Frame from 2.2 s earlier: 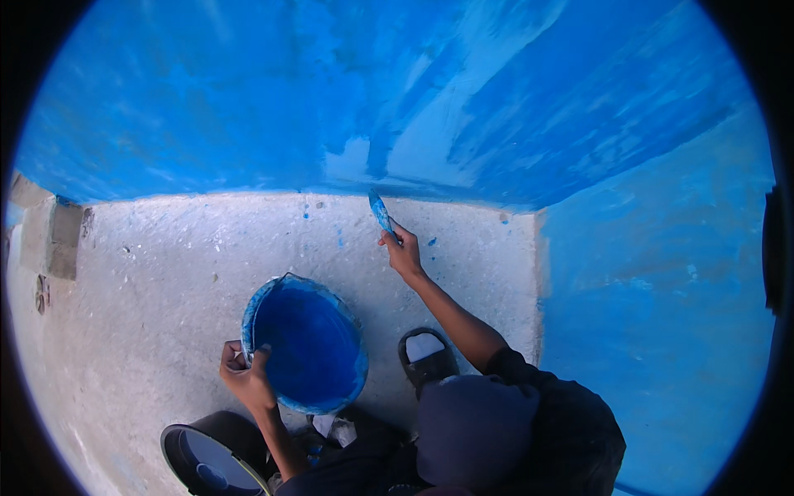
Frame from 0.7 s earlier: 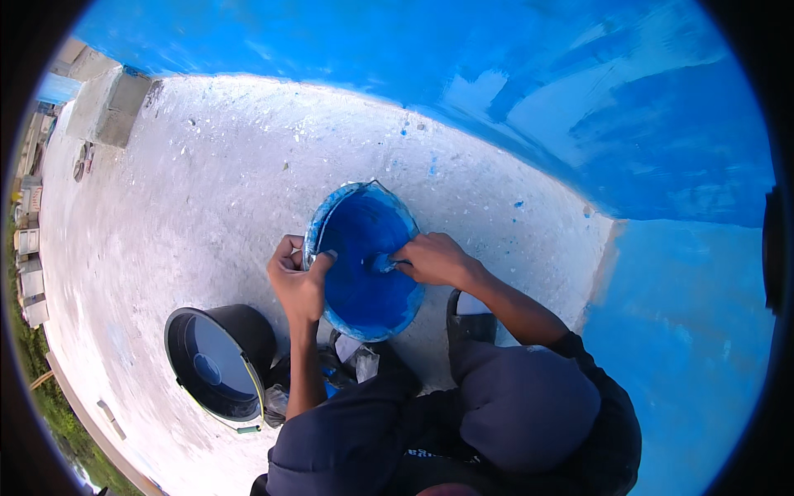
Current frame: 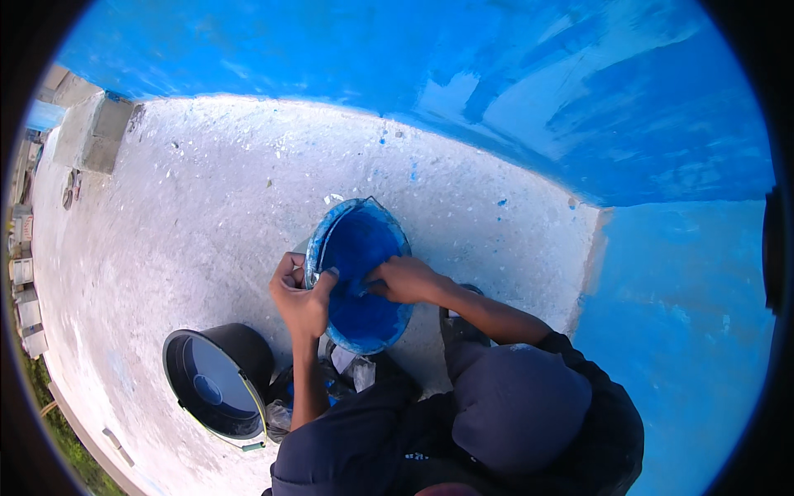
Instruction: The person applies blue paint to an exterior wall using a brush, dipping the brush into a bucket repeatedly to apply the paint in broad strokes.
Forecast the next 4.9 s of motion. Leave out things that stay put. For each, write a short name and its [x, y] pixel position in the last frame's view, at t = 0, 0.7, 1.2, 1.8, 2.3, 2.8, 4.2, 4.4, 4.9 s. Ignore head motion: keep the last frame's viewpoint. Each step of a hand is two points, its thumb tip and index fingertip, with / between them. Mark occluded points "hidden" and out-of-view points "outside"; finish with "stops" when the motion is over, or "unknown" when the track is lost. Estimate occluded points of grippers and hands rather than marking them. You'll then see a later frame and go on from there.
blue paint bucket: [359, 277] [358, 273] [347, 270] [359, 287] [424, 270] stops
blue paintbrush: [361, 289] [366, 316] [377, 285] [536, 206] [570, 205] [546, 192] [585, 217] [539, 194] [578, 216]
left hand: [329, 270]/[317, 270] [323, 267]/[312, 267] [301, 262]/[291, 266] [300, 294]/[291, 295] [366, 280]/[359, 278] stops
right hand: [377, 292]/[370, 286] [377, 311]/[376, 313] [397, 284]/[387, 284] [539, 222]/[533, 220] [562, 208]/[561, 207] [545, 204]/[544, 198] [582, 221]/[576, 221] [536, 203]/[532, 200] [575, 222]/[570, 220]

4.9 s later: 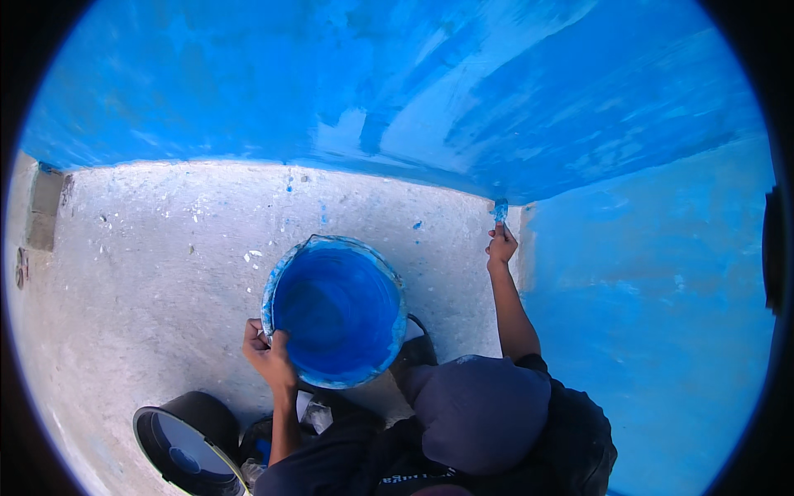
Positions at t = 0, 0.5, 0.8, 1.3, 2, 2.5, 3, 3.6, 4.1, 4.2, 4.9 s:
blue paint bucket: [335, 312] [333, 312] [333, 313] [333, 313] [333, 312] [335, 313] [332, 315] [332, 313] [328, 313] [328, 314] [317, 311]
blue paintbrush: [500, 215] [428, 200] [370, 209] [457, 172] [440, 193] [477, 166] [482, 160] [435, 181] [414, 186] [414, 189] [387, 199]
left hand: [279, 330]/[274, 333] [281, 329]/[275, 332] [281, 332]/[274, 335] [281, 332]/[274, 334] [282, 332]/[274, 334] [283, 333]/[276, 336] [281, 334]/[275, 338] [282, 332]/[275, 337] [276, 332]/[270, 337] [276, 332]/[270, 338] [260, 325]/[254, 331]
right hand: [497, 221]/[493, 221] [429, 214]/[424, 212] [380, 227]/[376, 217] [461, 186]/[447, 180] [447, 199]/[437, 197] [477, 181]/[466, 171] [485, 175]/[472, 164] [438, 194]/[427, 191] [417, 201]/[406, 197] [416, 203]/[406, 198] [390, 214]/[382, 211]

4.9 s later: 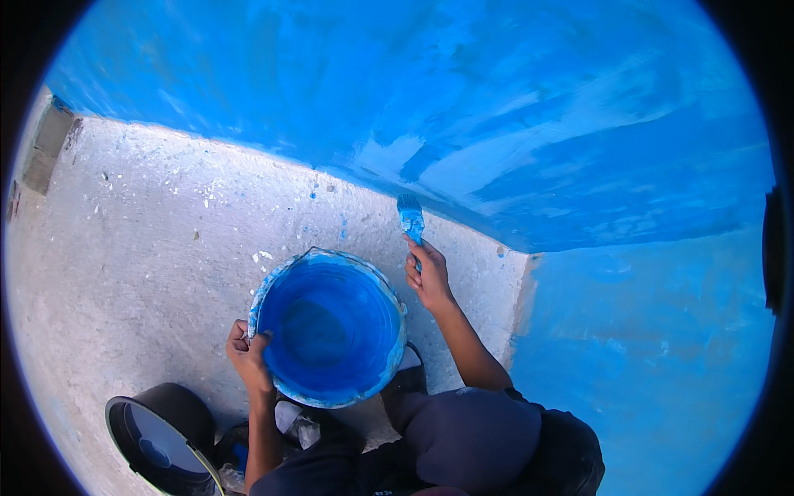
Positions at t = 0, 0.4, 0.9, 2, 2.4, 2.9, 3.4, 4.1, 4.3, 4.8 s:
blue paint bucket: [328, 327] [329, 328] [345, 336] [349, 337] [353, 336] [354, 329] [347, 333] stops
blue paintbrush: [413, 227] [357, 289] [355, 314] [357, 313] [363, 313] [682, 161] [455, 220] [510, 191] [560, 178] [498, 171]
left hand: [265, 332]/[257, 337] [267, 333]/[259, 337] [293, 340]/[284, 345] [303, 339]/[294, 340] [305, 337]/[297, 338] [297, 336]/[287, 338] stops
right hand: [415, 243]/[404, 237] [384, 297]/[381, 309] [367, 324]/[373, 325] [372, 320]/[377, 324] [382, 318]/[378, 320] [665, 204]/[651, 158] [461, 225]/[448, 220] [518, 212]/[500, 194] [572, 206]/[550, 179] [501, 198]/[485, 181]

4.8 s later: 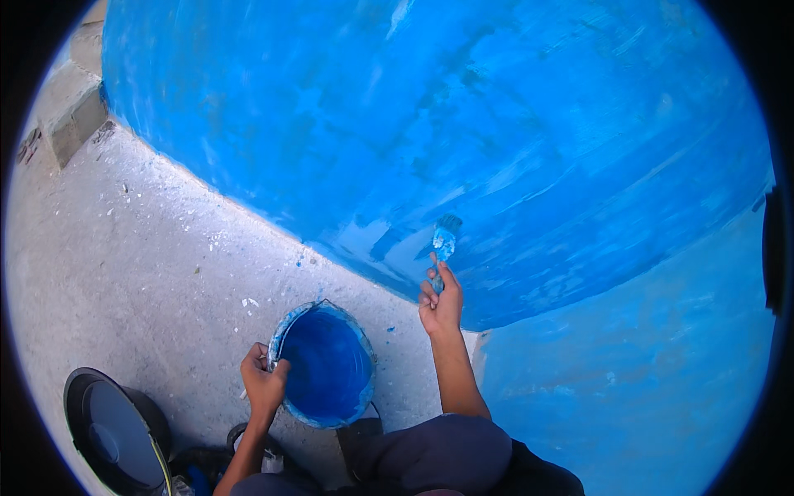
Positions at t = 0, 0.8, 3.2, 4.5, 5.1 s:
blue paintbrush: [443, 248] [464, 243] [463, 276] [405, 289] [435, 267]
right hand: [444, 265]/[434, 256] [473, 261]/[459, 249] [473, 260]/[459, 266] [407, 292]/[399, 292] [431, 280]/[425, 272]

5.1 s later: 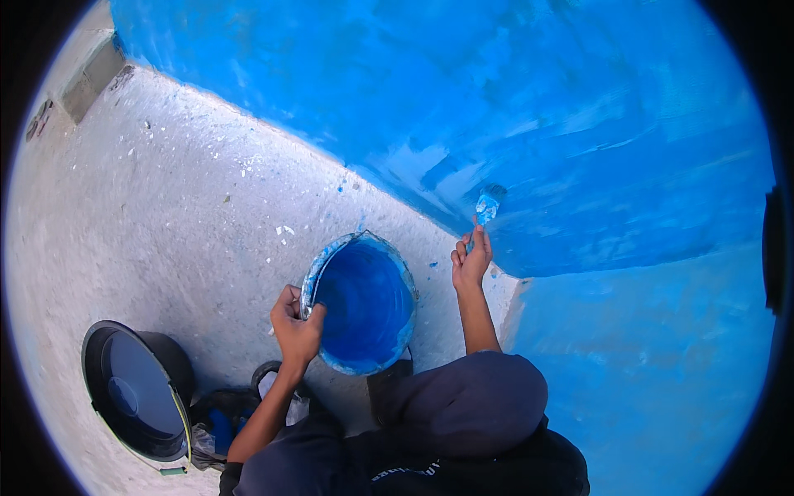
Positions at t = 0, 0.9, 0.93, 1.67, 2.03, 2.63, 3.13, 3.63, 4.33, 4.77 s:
blue paintbrush: [485, 213] [455, 225] [445, 230] [448, 236] [473, 200] [489, 188] [483, 190] [431, 220] [429, 220] [374, 297]
right hand: [479, 227]/[473, 217] [459, 236]/[448, 231] [457, 238]/[445, 235] [454, 240]/[441, 237] [471, 219]/[460, 209] [488, 206]/[477, 193] [487, 207]/[473, 198] [435, 222]/[423, 224] [439, 228]/[426, 224] [398, 301]/[389, 290]

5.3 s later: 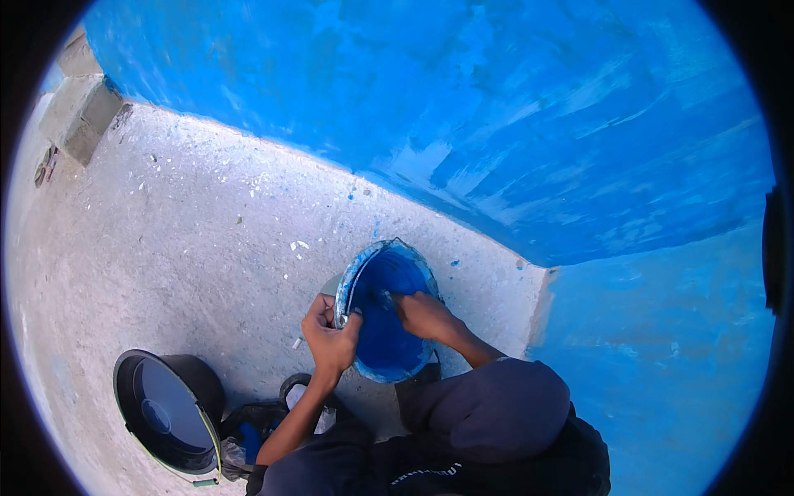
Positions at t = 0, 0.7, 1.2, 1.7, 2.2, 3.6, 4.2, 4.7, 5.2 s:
blue paintbrush: [388, 300] [386, 303] [387, 307] [387, 308] [388, 301] [385, 331] [392, 339] [400, 322] [397, 313]
right hand: [406, 317]/[402, 312] [401, 309]/[395, 299] [401, 313]/[394, 302] [400, 318]/[395, 302] [401, 309]/[395, 298] [401, 328]/[397, 328] [409, 341]/[399, 339] [423, 321]/[412, 321] [418, 314]/[408, 313]

